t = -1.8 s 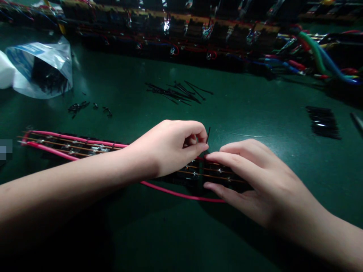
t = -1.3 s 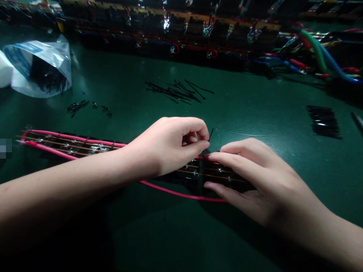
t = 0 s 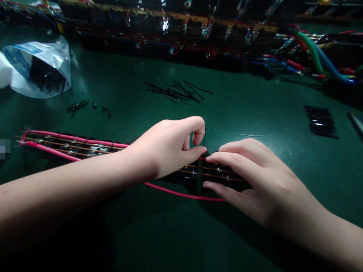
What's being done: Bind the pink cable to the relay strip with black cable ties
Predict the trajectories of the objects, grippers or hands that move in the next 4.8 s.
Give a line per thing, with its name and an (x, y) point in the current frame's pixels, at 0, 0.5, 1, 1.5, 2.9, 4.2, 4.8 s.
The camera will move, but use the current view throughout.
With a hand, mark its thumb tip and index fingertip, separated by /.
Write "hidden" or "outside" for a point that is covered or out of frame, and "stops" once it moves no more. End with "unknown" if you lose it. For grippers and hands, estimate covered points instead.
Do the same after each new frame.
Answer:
black cable tie: hidden hidden hidden hidden hidden (172, 114) (166, 100)
left hand: (197, 149)/(193, 145) (199, 150)/(194, 148) (199, 149)/(194, 149) (198, 149)/(194, 149) (159, 108)/(160, 91) (165, 108)/(162, 109) (178, 110)/(173, 108)

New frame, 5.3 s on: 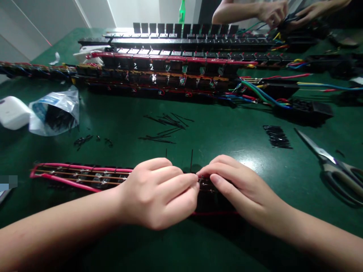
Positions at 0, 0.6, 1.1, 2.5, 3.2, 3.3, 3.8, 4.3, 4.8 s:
black relay strip with pink cable: (116, 180) (116, 180) (116, 180) (116, 180) (116, 180) (116, 180) (121, 175) (110, 171) (109, 172)
black cable tie: (199, 179) (201, 179) (202, 176) (205, 177) (208, 174) (208, 173) (212, 173) (217, 187) hidden
left hand: (196, 190)/(194, 190) (195, 189)/(192, 190) (196, 186)/(195, 186) (194, 185)/(194, 183) (192, 181)/(193, 178) (192, 180)/(191, 177) (197, 191)/(193, 177) (179, 177)/(177, 169) (179, 184)/(178, 171)
right hand: (212, 175)/(199, 180) (208, 179)/(205, 184) (211, 173)/(208, 179) (207, 171)/(203, 172) (209, 170)/(212, 172) (209, 170)/(213, 172) (217, 171)/(218, 171) (229, 200)/(218, 205) (212, 197)/(203, 198)

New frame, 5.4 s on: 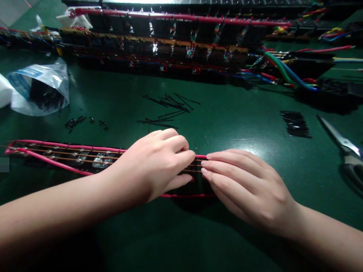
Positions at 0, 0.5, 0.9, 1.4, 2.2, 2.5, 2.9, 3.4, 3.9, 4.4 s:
black relay strip with pink cable: (111, 159) (117, 160) (127, 161) stops
black cable tie: hidden (202, 158) (204, 149) (204, 155) (209, 157) stops
left hand: (190, 169)/(187, 161) (190, 172)/(196, 160) (194, 155)/(206, 140) (196, 150)/(202, 155) (197, 150)/(201, 158) (196, 150)/(202, 158) (197, 150)/(204, 159) (197, 151)/(205, 158) (197, 151)/(204, 158) (200, 155)/(205, 160)
right hand: (211, 179)/(203, 176) (210, 180)/(205, 177) (210, 177)/(206, 176) (212, 169)/(208, 165) (212, 164)/(211, 164) (212, 163)/(211, 163) (215, 163)/(212, 164) (216, 163)/(213, 165) (214, 162)/(209, 162) (215, 162)/(211, 162)

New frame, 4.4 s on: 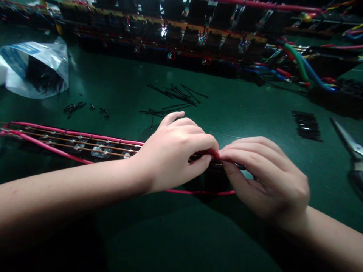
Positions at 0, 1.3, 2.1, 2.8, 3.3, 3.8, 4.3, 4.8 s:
black cable tie: (218, 155) (220, 156) (211, 150) (215, 146) (210, 143) (212, 141) (212, 138) (210, 146)
left hand: (206, 151)/(211, 156) (210, 152)/(211, 155) (207, 142)/(208, 147) (210, 145)/(212, 148) (203, 142)/(208, 147) (206, 143)/(210, 147) (202, 141)/(206, 147) (201, 140)/(208, 145)
right hand: (222, 159)/(219, 158) (231, 159)/(230, 161) (204, 169)/(213, 157) (204, 171)/(212, 157) (207, 169)/(210, 156) stops

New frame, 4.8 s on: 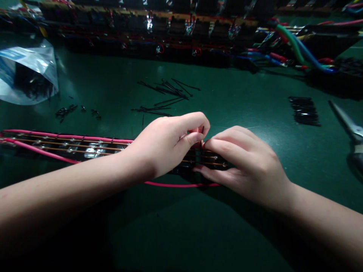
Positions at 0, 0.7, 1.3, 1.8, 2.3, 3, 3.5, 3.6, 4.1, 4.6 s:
black relay strip with pink cable: (117, 147) (117, 147) (117, 147) (107, 153) (100, 154) (98, 157) (94, 160) (94, 158) (97, 158) (99, 156)
black cable tie: (202, 139) (204, 129) (203, 141) stops
scissors with black and grey handles: (354, 130) (354, 130) (354, 130) (354, 130) outside outside (278, 159) (268, 159) (264, 159) (264, 163)
left hand: (193, 133)/(200, 138) (194, 138)/(197, 142) (200, 148)/(205, 141) (196, 167)/(205, 155) (194, 164)/(204, 152) (197, 173)/(206, 157) (200, 186)/(209, 166) (203, 188)/(210, 166) (205, 189)/(210, 167) (208, 193)/(213, 167)
right hand: (199, 161)/(202, 150) (197, 164)/(201, 148) (198, 163)/(205, 153) (228, 160)/(209, 153) outside outside (287, 198)/(294, 170) (277, 202)/(299, 178) (270, 196)/(299, 175) (271, 197)/(297, 175)

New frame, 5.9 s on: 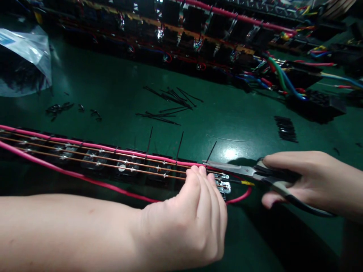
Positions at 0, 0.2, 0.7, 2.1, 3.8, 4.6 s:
black relay strip with pink cable: (108, 164) (109, 163) (110, 163) (109, 164) (112, 166) (128, 175)
scissors with black and grey handles: (250, 172) (246, 170) (245, 172) (249, 175) hidden (245, 189)
left hand: (216, 203)/(219, 177) (215, 203)/(219, 177) (218, 199)/(215, 182) (215, 189)/(212, 182) (198, 215)/(211, 187) (204, 237)/(228, 209)

